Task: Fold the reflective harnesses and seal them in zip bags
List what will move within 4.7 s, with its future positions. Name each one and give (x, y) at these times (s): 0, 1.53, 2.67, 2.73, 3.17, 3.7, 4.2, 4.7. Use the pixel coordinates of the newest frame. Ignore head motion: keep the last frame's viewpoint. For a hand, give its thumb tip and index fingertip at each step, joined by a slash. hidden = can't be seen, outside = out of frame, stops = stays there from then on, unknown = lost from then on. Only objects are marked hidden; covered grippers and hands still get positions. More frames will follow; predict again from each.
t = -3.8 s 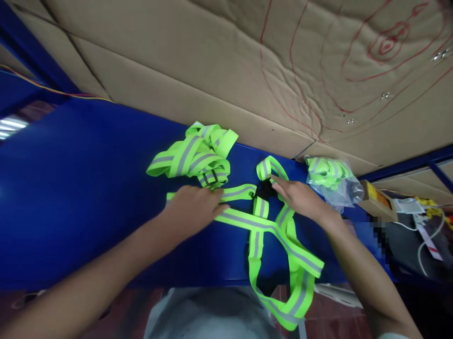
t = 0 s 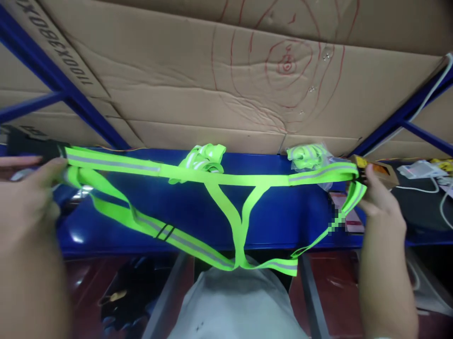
neon green reflective harness: (237, 212) (248, 196) (251, 197) (251, 197) (250, 202) (249, 203) (265, 192) (272, 182)

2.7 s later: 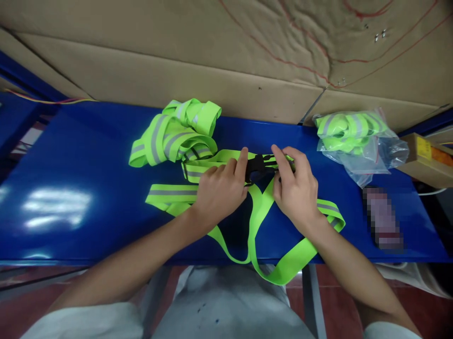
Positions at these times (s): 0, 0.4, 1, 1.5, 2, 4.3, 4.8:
neon green reflective harness: (259, 198) (256, 207) (257, 221) hidden hidden (254, 219) (271, 212)
left hand: (237, 181)/(245, 151) (247, 182)/(251, 152) (257, 192)/(260, 186) unknown
right hand: (285, 171)/(271, 145) (270, 180)/(258, 149) (270, 194)/(270, 152) unknown

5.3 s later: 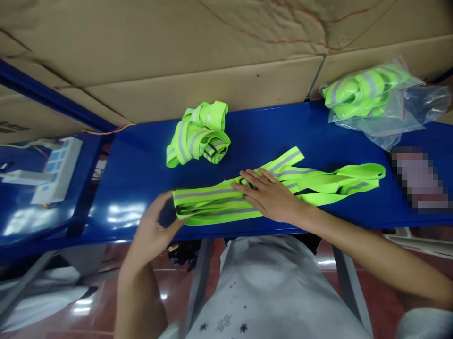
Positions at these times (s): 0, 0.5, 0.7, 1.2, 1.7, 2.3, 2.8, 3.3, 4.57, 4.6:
neon green reflective harness: (290, 185) (292, 184) (293, 186) (278, 192) (253, 195) (275, 193) (281, 187) (285, 194) stops
left hand: (189, 212)/(181, 192) (188, 215)/(168, 182) (192, 217)/(188, 189) (211, 212)/(207, 201) (194, 197)/(193, 189) (196, 194)/(199, 183) (212, 214)/(213, 188) (187, 216)/(185, 187) (211, 225)/(208, 201) (210, 222)/(207, 201)
right hand: (246, 198)/(232, 183) (247, 198)/(234, 182) (248, 198)/(236, 182) (209, 209)/(209, 182) (253, 200)/(251, 177) (210, 230)/(205, 184) (226, 213)/(219, 192) (212, 230)/(200, 202) (226, 206)/(222, 202) (228, 207)/(225, 204)

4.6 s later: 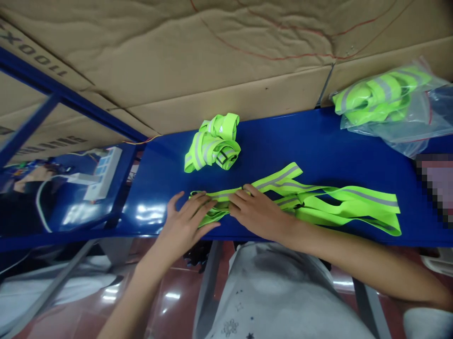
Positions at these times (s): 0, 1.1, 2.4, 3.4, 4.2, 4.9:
neon green reflective harness: (292, 200) (264, 193) (264, 192) (275, 184) (274, 191) (291, 192)
left hand: (219, 224)/(216, 205) (257, 196)/(255, 178) (270, 203)/(264, 181) (212, 203)/(210, 180) (195, 206)/(187, 201) (221, 197)/(220, 183)
right hand: (235, 211)/(233, 208) (283, 191)/(284, 193) (330, 184)/(330, 177) (242, 199)/(234, 179) (212, 209)/(205, 195) (225, 198)/(222, 183)

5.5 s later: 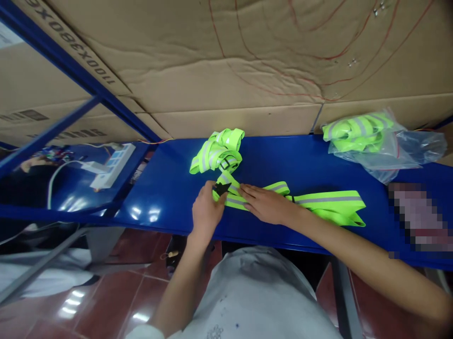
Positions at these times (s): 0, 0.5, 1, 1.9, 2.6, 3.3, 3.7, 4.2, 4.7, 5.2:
neon green reflective harness: (289, 198) (294, 206) (272, 198) (259, 200) (263, 195) (258, 193) (260, 199) (258, 200) (255, 202) (267, 202)
left hand: (224, 193)/(217, 182) (240, 198)/(240, 182) (242, 195)/(237, 178) (252, 203)/(244, 180) (251, 192)/(254, 176) (245, 191)/(237, 178) (247, 194)/(240, 181) (248, 198)/(239, 183) (245, 196)/(239, 180) (257, 201)/(269, 182)
right hand: (243, 206)/(236, 191) (252, 200)/(248, 193) (264, 213)/(254, 200) (256, 216)/(257, 204) (262, 207)/(264, 194) (263, 204)/(260, 188) (267, 194)/(263, 181) (261, 216)/(257, 195) (264, 214)/(250, 200) (269, 214)/(266, 205)

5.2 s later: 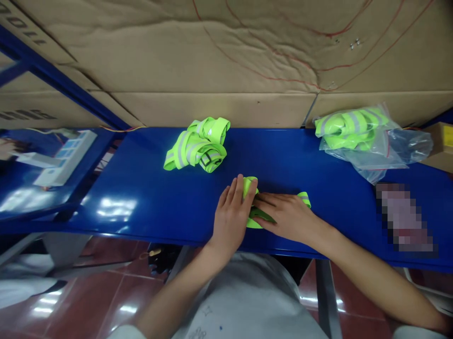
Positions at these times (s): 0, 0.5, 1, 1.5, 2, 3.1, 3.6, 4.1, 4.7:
neon green reflective harness: (253, 203) (250, 202) (259, 201) (265, 197) (260, 200) (263, 193) (254, 193) (264, 207) (256, 196)
left hand: (242, 202)/(256, 182) (248, 199)/(252, 184) (254, 199)/(248, 182) (249, 198)/(247, 181) (251, 198)/(255, 186) (264, 206)/(271, 188) (250, 192)/(241, 174) (249, 208)/(253, 203) (255, 209)/(260, 184)
right hand: (254, 218)/(252, 206) (262, 215)/(252, 205) (280, 219)/(272, 211) (310, 213)/(299, 205) (273, 231)/(274, 201) (272, 206)/(272, 187) (258, 227)/(261, 205) (260, 220)/(274, 188) (258, 210)/(255, 189)

